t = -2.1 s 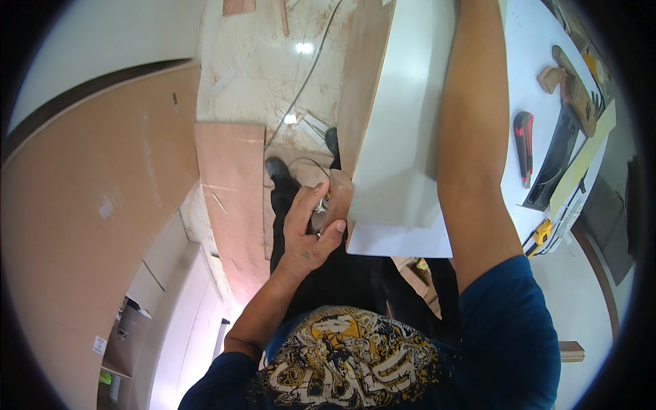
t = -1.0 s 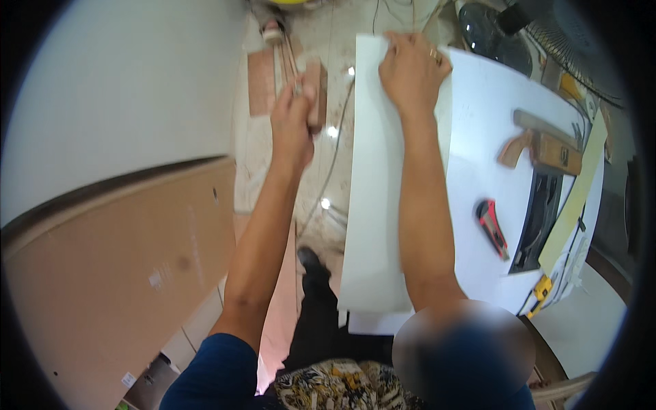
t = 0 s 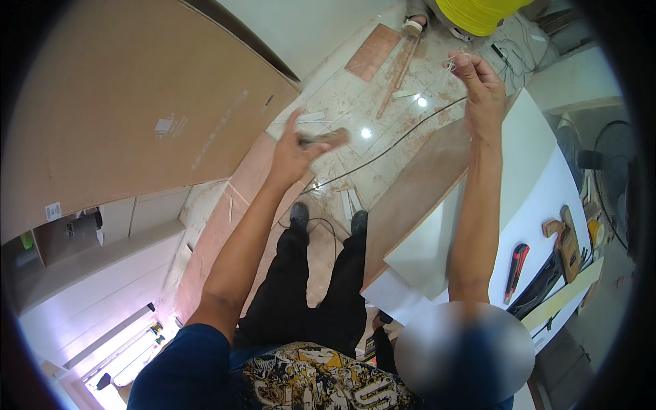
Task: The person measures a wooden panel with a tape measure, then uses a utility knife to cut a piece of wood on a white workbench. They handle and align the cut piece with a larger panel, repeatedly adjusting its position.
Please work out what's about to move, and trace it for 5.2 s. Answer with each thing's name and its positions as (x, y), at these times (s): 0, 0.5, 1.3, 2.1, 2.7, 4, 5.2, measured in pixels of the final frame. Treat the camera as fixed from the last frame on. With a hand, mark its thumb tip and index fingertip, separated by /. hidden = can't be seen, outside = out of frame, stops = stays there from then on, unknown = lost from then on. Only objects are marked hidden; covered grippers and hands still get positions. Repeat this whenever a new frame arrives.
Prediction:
small wooden hand plane: (324, 139) (369, 256) (428, 202) (497, 108) (474, 99) (474, 149) (398, 165)
white laminated plywood board: (466, 200) (456, 217) (475, 190) (487, 182) (482, 181) (482, 185) (482, 188)
left hand: (329, 150)/(309, 113) (366, 271)/(368, 241) (427, 213)/(426, 182) (496, 117)/(488, 96) (481, 92)/(473, 82) (476, 159)/(472, 133) (403, 153)/(404, 160)
right hand: (444, 71)/(437, 59) (542, 112)/(550, 111) (533, 117)/(543, 117) (529, 118)/(539, 116) (528, 117)/(539, 117) (533, 116)/(535, 108) (494, 126)/(521, 97)

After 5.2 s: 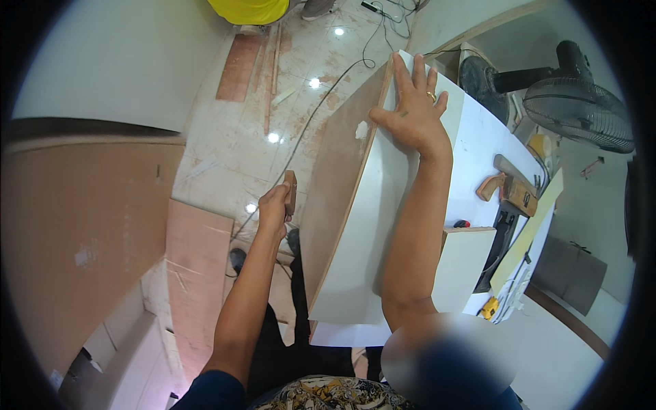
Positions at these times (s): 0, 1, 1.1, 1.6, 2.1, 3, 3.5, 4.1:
small wooden hand plane: (290, 194) (349, 194) (356, 169) (377, 81) (373, 30) (265, 294) (255, 298) (248, 303)
white laminated plywood board: (385, 190) (388, 190) (391, 186) (393, 175) (390, 184) (409, 208) (395, 223) (414, 211)
left hand: (288, 180)/(294, 184) (351, 205)/(340, 171) (359, 181)/(347, 147) (383, 86)/(365, 65) (373, 1)/(365, 4) (262, 290)/(264, 285) (252, 295)/(254, 289) (244, 298)/(246, 293)
right hand: (374, 112)/(400, 57) (419, 71)/(418, 54) (418, 73)/(416, 56) (414, 82)/(414, 61) (418, 74)/(418, 55) (402, 51)/(416, 45) (381, 169)/(376, 151) (399, 91)/(397, 75)

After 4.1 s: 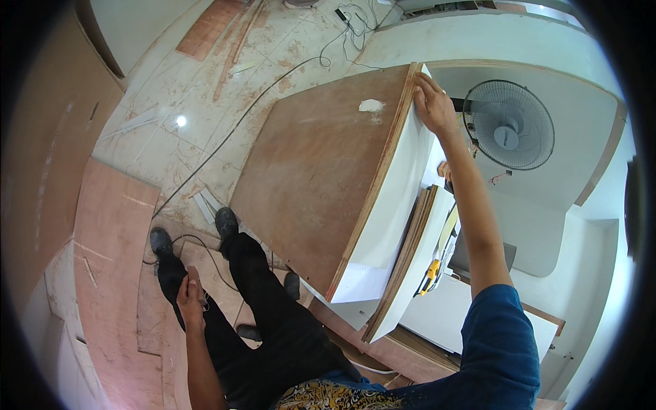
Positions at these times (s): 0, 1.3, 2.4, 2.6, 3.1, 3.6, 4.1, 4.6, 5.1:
small wooden hand plane: (196, 287) (269, 197) (193, 272) (187, 279) (343, 239) (399, 234) (585, 197) (399, 278) (388, 310)
white laminated plywood board: (399, 176) (433, 176) (403, 178) (405, 173) (372, 161) (430, 175) (558, 169) (462, 168) (393, 189)
left hand: (193, 280)/(190, 275) (265, 220)/(244, 132) (197, 275)/(181, 265) (195, 280)/(181, 271) (352, 260)/(340, 232) (412, 252)/(393, 232) (599, 234)/(560, 177) (404, 309)/(393, 262) (403, 337)/(392, 298)
right hand: (418, 88)/(415, 78) (383, 98)/(378, 95) (365, 247)/(354, 221) (383, 210)/(384, 176) (406, 109)/(424, 112) (404, 284)/(413, 225) (575, 209)/(582, 195) (539, 122)/(529, 108) (463, 98)/(453, 93)

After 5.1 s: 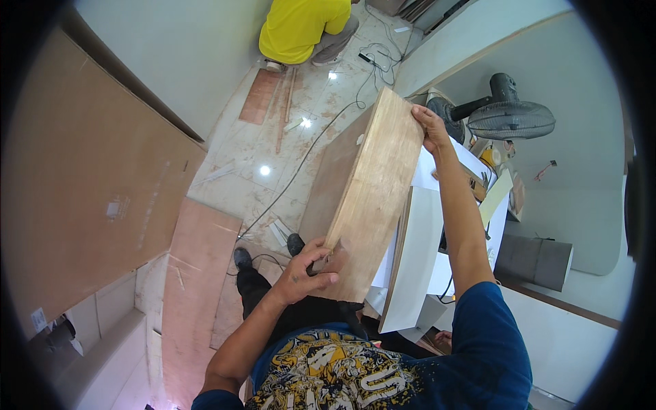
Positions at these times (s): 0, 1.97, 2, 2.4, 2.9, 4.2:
small wooden hand plane: (328, 260) (349, 134) (351, 128) (345, 83) (344, 160) (311, 193)
white laminated plywood board: (375, 195) (362, 187) (361, 186) (358, 183) (360, 190) (365, 199)
left hand: (337, 280)/(338, 257) (352, 140)/(343, 127) (353, 134)/(345, 123) (348, 78)/(345, 77) (348, 164)/(339, 150) (314, 196)/(308, 186)
right hand: (413, 108)/(409, 107) (372, 121)/(375, 122) (372, 121)/(375, 122) (370, 120)/(373, 122) (374, 118)/(377, 122) (360, 128)/(373, 115)

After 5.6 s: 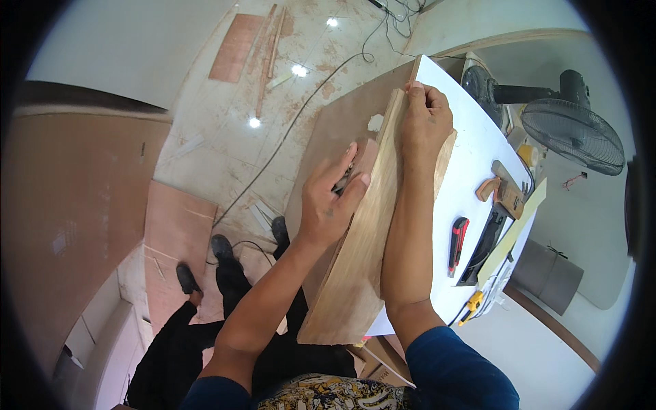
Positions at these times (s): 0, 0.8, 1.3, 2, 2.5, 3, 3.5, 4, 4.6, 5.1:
small wooden hand plane: (359, 167) (360, 25) (282, 287) (379, 397) (261, 357) (264, 356) (252, 386) (180, 375) (168, 353) (228, 318)
white laminated plywood board: (377, 223) (369, 219) (365, 234) (437, 242) (393, 223) (394, 241) (396, 245) (396, 245) (396, 245) (394, 226)
left hand: (365, 177)/(351, 145) (363, 7)/(365, 17) (268, 283)/(288, 277) outside/(392, 373) (259, 367)/(265, 340) (268, 373)/(247, 330) (252, 394)/(235, 359) (184, 387)/(155, 349) (164, 362)/(150, 326) (227, 329)/(233, 309)
right hand: (416, 85)/(410, 89) (419, 82)/(411, 86) (358, 178)/(405, 148) (475, 234)/(489, 196) (439, 224)/(442, 201) (409, 258)/(417, 244) (263, 395)/(256, 373) (328, 373)/(326, 355) (233, 395)/(230, 382) (376, 279)/(403, 274)

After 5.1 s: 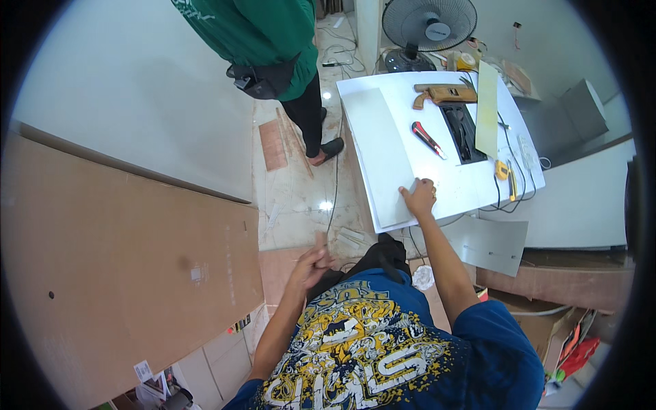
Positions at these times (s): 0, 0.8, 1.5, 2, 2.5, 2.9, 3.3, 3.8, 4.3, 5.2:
small wooden hand plane: (320, 249) (374, 225) (356, 217) (354, 201) (357, 203) (360, 187) (345, 187) (359, 218) (351, 190) (338, 177)
white laminated plywood board: (381, 154) (370, 161) (367, 160) (370, 166) (373, 156) (370, 156) (367, 163) (376, 173) (368, 162) (368, 161)
left hand: (320, 252)/(323, 247) (382, 235)/(373, 225) (366, 220)/(354, 214) (364, 205)/(352, 200) (371, 206)/(356, 202) (370, 196)/(357, 188) (355, 189)/(344, 187) (365, 220)/(350, 211) (359, 194)/(343, 183) (338, 173)/(327, 171)
right hand: (401, 191)/(420, 181) (398, 206)/(401, 186) (400, 198)/(402, 176) (400, 203)/(400, 183) (387, 135)/(387, 119) (370, 154)/(376, 132) (343, 99)/(344, 94) (343, 93)/(344, 90) stops

